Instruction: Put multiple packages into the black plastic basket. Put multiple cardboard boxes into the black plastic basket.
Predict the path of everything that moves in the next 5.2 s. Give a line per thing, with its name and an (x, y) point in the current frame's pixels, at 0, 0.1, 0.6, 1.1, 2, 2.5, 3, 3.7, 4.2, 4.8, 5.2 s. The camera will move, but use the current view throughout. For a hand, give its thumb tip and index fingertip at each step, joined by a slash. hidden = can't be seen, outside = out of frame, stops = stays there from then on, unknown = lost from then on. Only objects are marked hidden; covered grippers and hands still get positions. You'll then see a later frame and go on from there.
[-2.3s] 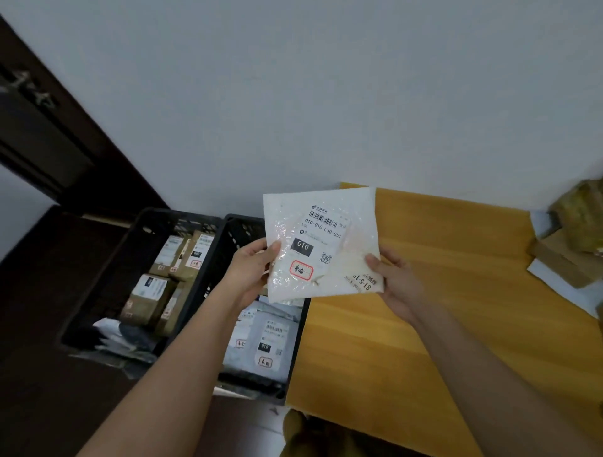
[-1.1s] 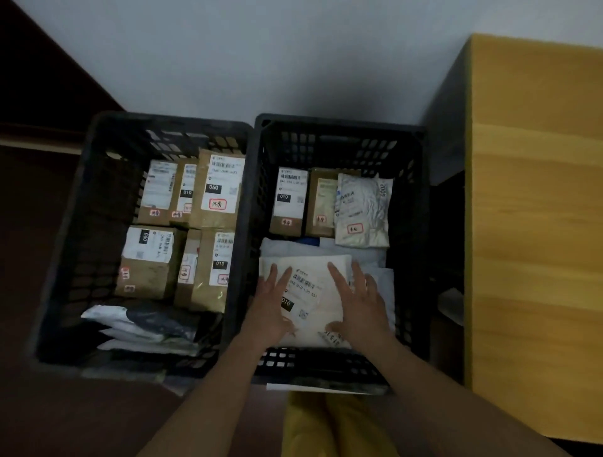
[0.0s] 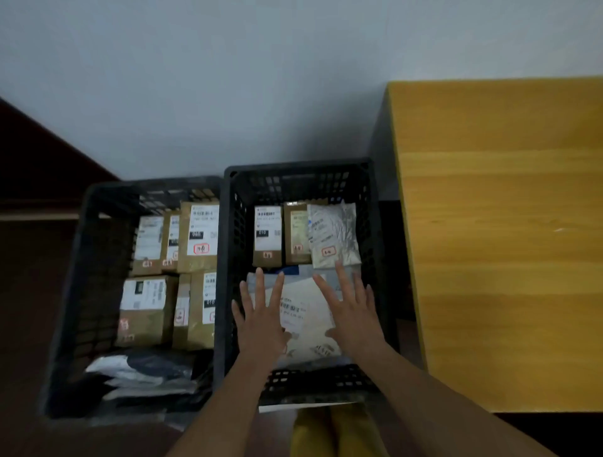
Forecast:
left hand: (292, 328)/(277, 272) (299, 323)/(283, 258) (446, 289)/(445, 199) outside outside outside outside unknown
right hand: (326, 326)/(321, 268) (332, 318)/(334, 256) (473, 296)/(522, 225) outside outside outside outside unknown

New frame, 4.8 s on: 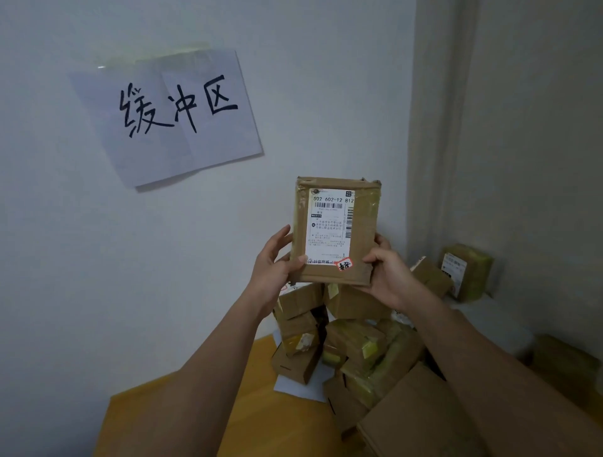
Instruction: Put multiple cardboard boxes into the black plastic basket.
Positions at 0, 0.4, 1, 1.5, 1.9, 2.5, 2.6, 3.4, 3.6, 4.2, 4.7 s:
flat cardboard box with white label: (334, 232) (297, 278) (101, 434) outside outside outside outside outside outside hidden hidden
left hand: (305, 257)/(289, 227) (274, 297)/(262, 279) outside outside outside outside outside outside outside outside outside/(175, 422)
right hand: (362, 263)/(361, 233) (315, 288)/(313, 283) (129, 428)/(139, 442) outside outside outside outside outside outside outside/(4, 427) outside

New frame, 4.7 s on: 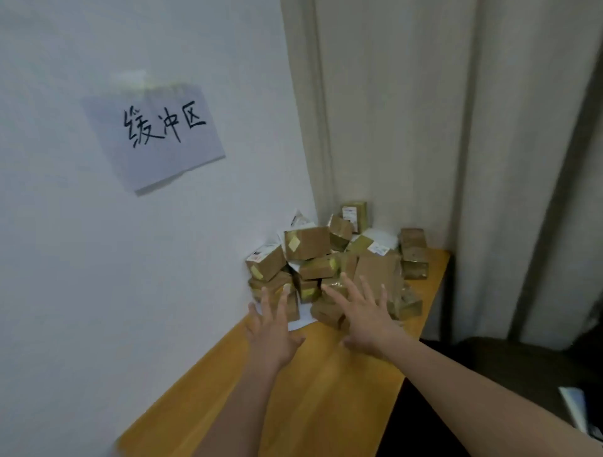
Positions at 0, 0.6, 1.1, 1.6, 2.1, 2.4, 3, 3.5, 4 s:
large creased cardboard box: (380, 275) (380, 275) (377, 279) (372, 252) (318, 190) (284, 179) (256, 157) (252, 140) (250, 182)
left hand: (306, 331)/(283, 287) (366, 285)/(345, 256) (369, 277)/(351, 266) (365, 255)/(366, 259) (331, 182)/(313, 198) (296, 168)/(278, 190) (242, 181)/(235, 177) (241, 143)/(249, 154) (241, 184)/(220, 189)
right hand: (339, 339)/(325, 279) (399, 295)/(397, 256) (386, 283)/(400, 263) (377, 254)/(383, 240) (329, 180)/(321, 176) (298, 166)/(287, 161) (280, 151)/(272, 157) (284, 146)/(274, 135) (268, 173)/(271, 137)

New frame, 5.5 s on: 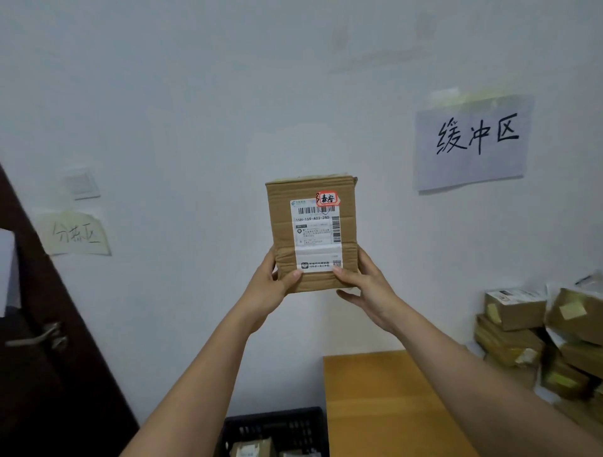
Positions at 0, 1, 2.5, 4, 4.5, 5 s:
large creased cardboard box: (314, 234) (253, 370) outside hidden hidden hidden
left hand: (301, 270)/(295, 242) (226, 377)/(227, 372) (257, 425)/(263, 391) outside (598, 308)/(574, 274) (597, 291)/(570, 282)
right hand: (329, 269)/(337, 241) (246, 375)/(250, 370) (270, 436)/(285, 394) outside outside outside

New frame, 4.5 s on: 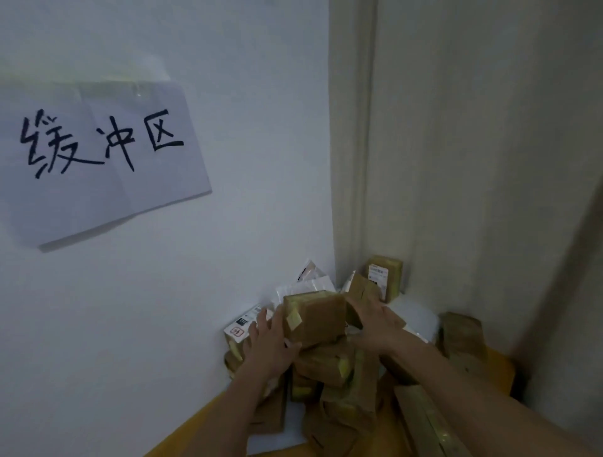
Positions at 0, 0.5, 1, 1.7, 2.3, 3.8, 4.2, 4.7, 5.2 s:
small cardboard box with yellow tape: (315, 318) (316, 313) (320, 313) (300, 245) (285, 202) outside hidden hidden hidden
left hand: (300, 339)/(279, 301) (303, 304)/(286, 297) (316, 299)/(295, 306) (318, 278)/(291, 249) (269, 237)/(253, 223) unknown
right hand: (341, 337)/(345, 294) (322, 305)/(322, 283) (338, 305)/(332, 304) (317, 238)/(316, 248) (304, 229)/(313, 190) outside unknown

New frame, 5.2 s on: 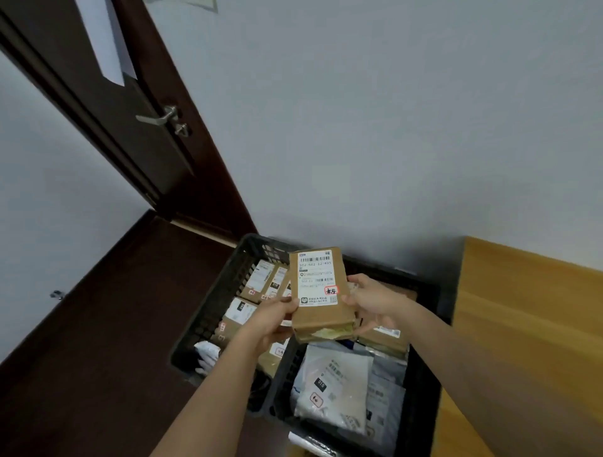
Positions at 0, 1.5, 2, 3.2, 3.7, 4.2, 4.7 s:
small cardboard box with yellow tape: (320, 293) (320, 352) (325, 356) hidden hidden hidden hidden
left hand: (298, 302)/(301, 302) (310, 366)/(326, 340) (325, 348)/(347, 315) outside unknown
right hand: (343, 302)/(344, 281) (325, 383)/(342, 356) (346, 378)/(366, 331) unknown

